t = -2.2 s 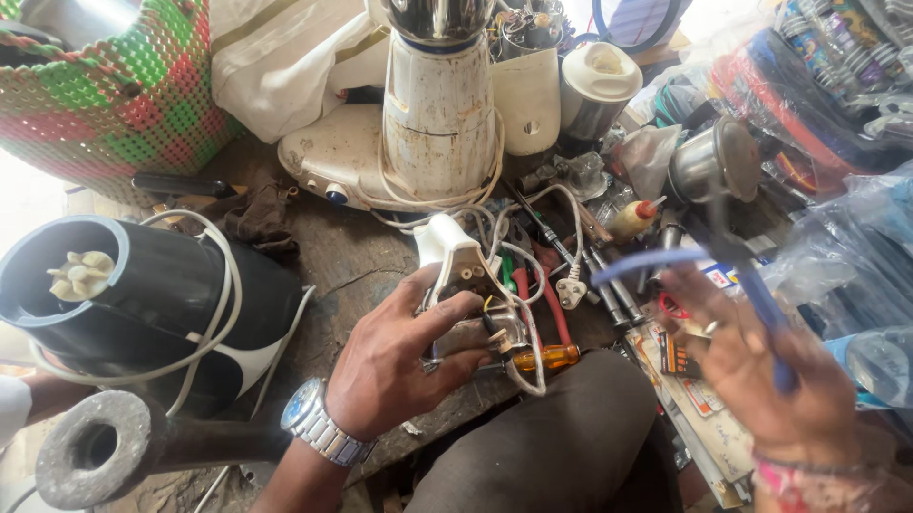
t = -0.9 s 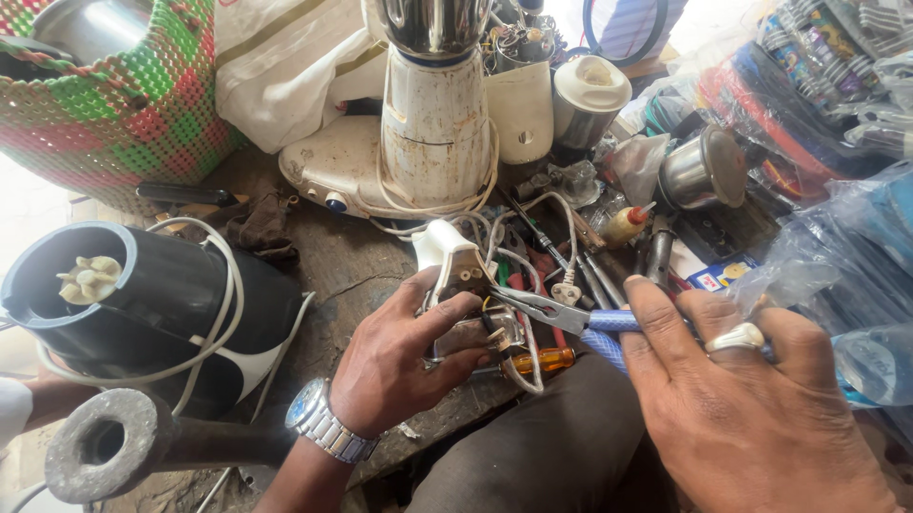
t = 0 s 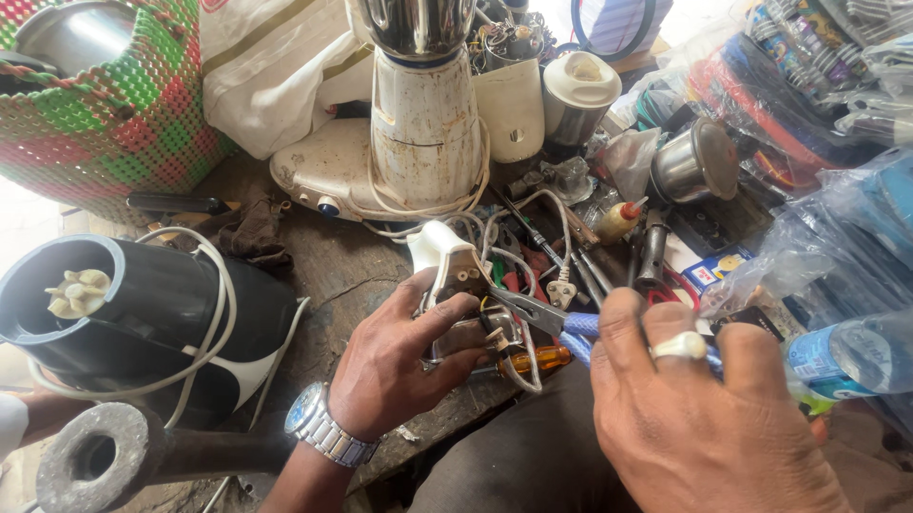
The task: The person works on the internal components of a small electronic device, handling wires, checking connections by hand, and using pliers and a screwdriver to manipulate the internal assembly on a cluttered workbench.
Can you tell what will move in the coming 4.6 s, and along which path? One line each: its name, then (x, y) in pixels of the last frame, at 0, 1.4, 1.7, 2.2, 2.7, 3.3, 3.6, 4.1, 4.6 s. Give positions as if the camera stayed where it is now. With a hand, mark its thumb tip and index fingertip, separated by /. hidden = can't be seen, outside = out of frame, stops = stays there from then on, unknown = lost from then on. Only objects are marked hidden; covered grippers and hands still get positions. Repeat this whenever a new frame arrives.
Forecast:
blue-handled needle-nose pliers: (568, 326) (583, 296) (595, 315) (579, 334) (586, 345) (599, 301) (573, 300) (561, 302) (586, 322)
left hand: (476, 360)/(471, 299) (479, 380)/(478, 319) (477, 380)/(477, 320) (474, 371)/(467, 304) (472, 369)/(468, 301) (470, 363)/(464, 298) (469, 367)/(468, 301) (479, 378)/(476, 317) (476, 375)/(476, 308)
right hand: (636, 379)/(641, 326) (621, 317)/(674, 320) (636, 319)/(681, 363) (624, 332)/(644, 384) (641, 359)/(647, 394) (666, 346)/(651, 298) (647, 324)/(635, 291) (647, 326)/(628, 282) (636, 367)/(655, 337)

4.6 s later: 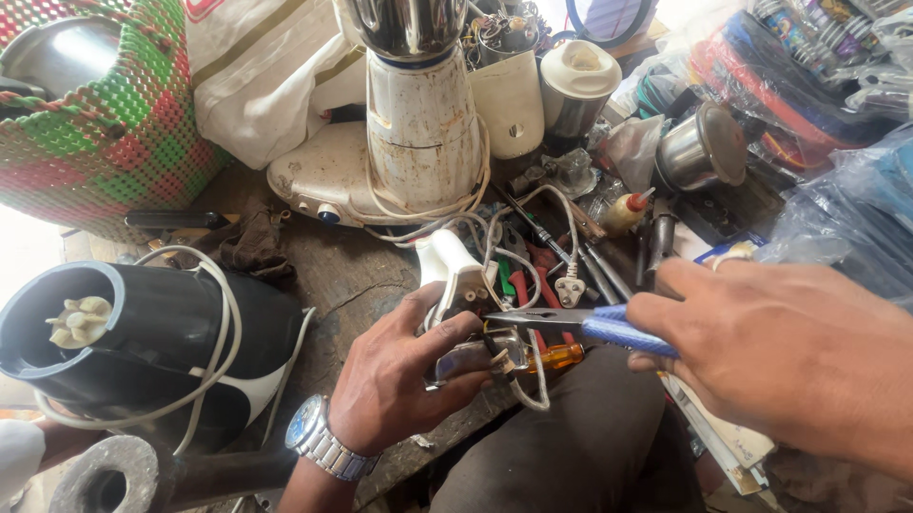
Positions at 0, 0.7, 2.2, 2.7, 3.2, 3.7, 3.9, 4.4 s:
small white opened electric iron: (462, 304) (461, 306) (469, 311) (465, 310) (443, 299) (440, 298) (444, 296) (449, 298)
blue-handled needle-nose pliers: (591, 323) (593, 334) (592, 384) (631, 354) (622, 297) (636, 291) (614, 272) (570, 273)
left hand: (480, 385)/(476, 316) (483, 387)/(474, 321) (482, 398)/(491, 335) (478, 394)/(482, 330) (459, 379)/(453, 312) (456, 373)/(449, 303) (461, 372)/(454, 302) (470, 376)/(460, 309)
right hand: (644, 369)/(662, 336) (644, 366)/(659, 340) (669, 430)/(637, 426) (700, 417)/(692, 368) (673, 359)/(666, 311) (672, 354)/(671, 313) (618, 317)/(634, 294) (558, 327)/(563, 308)

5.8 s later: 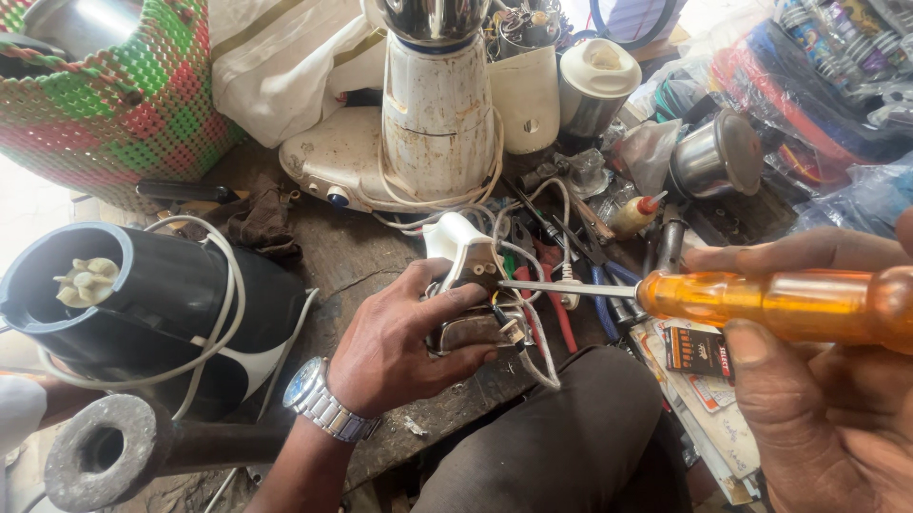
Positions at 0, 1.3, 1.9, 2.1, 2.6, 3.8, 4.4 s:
orange-handled screwdriver: (671, 295) (663, 296) (577, 333) (590, 320) (608, 296) (575, 299) (577, 279)
right hand: (735, 314)/(773, 245) (722, 317)/(762, 244) (594, 390)/(601, 320) (609, 372)/(629, 289) (671, 294)/(672, 244) (599, 343)/(600, 251) (582, 330)/(610, 227)

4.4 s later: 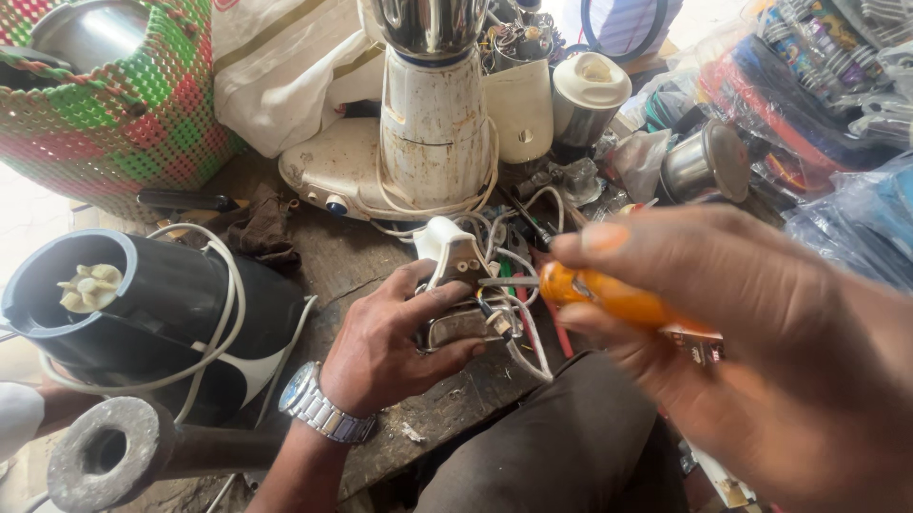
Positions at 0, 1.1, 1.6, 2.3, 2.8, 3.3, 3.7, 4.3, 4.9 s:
orange-handled screwdriver: (568, 285) (557, 310) (532, 303) (559, 298) (573, 290) (570, 301) (593, 289) (583, 290) (585, 287)
left hand: (475, 356)/(465, 290) (472, 352)/(459, 287) (463, 346)/(450, 282) (474, 353)/(461, 286) (475, 353)/(462, 289) (472, 353)/(459, 288) (476, 355)/(463, 291) (481, 355)/(465, 290) (466, 344)/(447, 281)
right hand: (570, 329)/(590, 231) (602, 376)/(601, 306) (582, 374)/(564, 285) (583, 339)/(578, 251) (580, 319)/(623, 198) (586, 321)/(599, 240) (588, 311)/(673, 184) (595, 311)/(653, 224) (584, 299)/(661, 202)

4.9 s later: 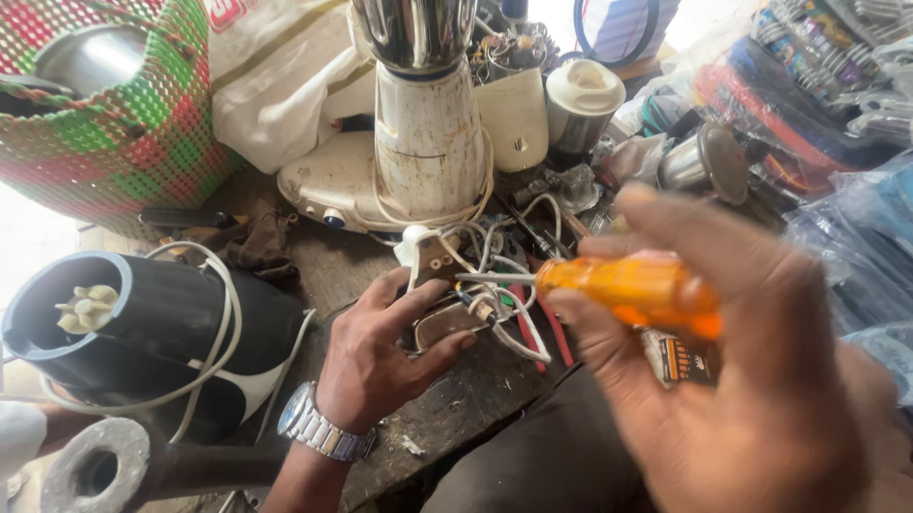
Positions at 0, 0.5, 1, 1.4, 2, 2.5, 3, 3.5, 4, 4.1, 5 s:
small white opened electric iron: (438, 285) (443, 290) (451, 297) (463, 299) (456, 297) (459, 298) (455, 293) (453, 290) (450, 290) (451, 292) (449, 284)
orange-handled screwdriver: (571, 281) (602, 356) (540, 381) (575, 392) (563, 297) (560, 245) (565, 259) (569, 269) (572, 277) (572, 276) (638, 270)
left hand: (463, 341)/(443, 278) (471, 356)/(417, 275) (484, 368)/(423, 262) (498, 370)/(454, 255) (481, 367)/(419, 245) (489, 371)/(420, 244) (483, 367)/(415, 250) (486, 359)/(421, 274) (475, 360)/(408, 272) (478, 358)/(411, 271) (483, 345)/(457, 256)
right hand: (573, 293)/(647, 192) (562, 370)/(589, 333) (527, 394)/(539, 366) (563, 416)/(568, 371) (568, 320)/(556, 315) (501, 328)/(505, 305) (486, 302)/(489, 286) (485, 308)/(486, 296) (569, 315)/(592, 287) (565, 314)/(588, 282) (727, 287)/(768, 217)

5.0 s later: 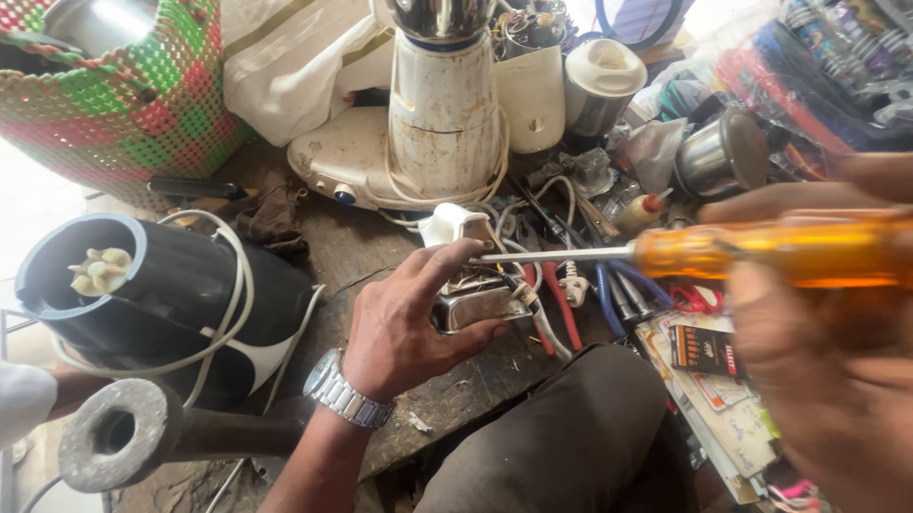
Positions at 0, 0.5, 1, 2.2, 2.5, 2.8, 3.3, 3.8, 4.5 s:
orange-handled screwdriver: (663, 254) (638, 246) (624, 269) (666, 249) (685, 196) (592, 228) (601, 205) stops
left hand: (497, 330)/(474, 241) (502, 333)/(477, 250) (497, 327)/(473, 249) (499, 331)/(456, 241) (492, 324)/(431, 248) (499, 329)/(434, 252) (495, 334)/(435, 258) stops
right hand: (753, 272)/(798, 204) (699, 255)/(790, 147) (659, 310)/(678, 195) (708, 243)/(732, 162) (713, 214)/(721, 206) (582, 277)/(575, 261) (498, 284)/(487, 274) (491, 293)/(487, 276) (494, 275)/(498, 265)

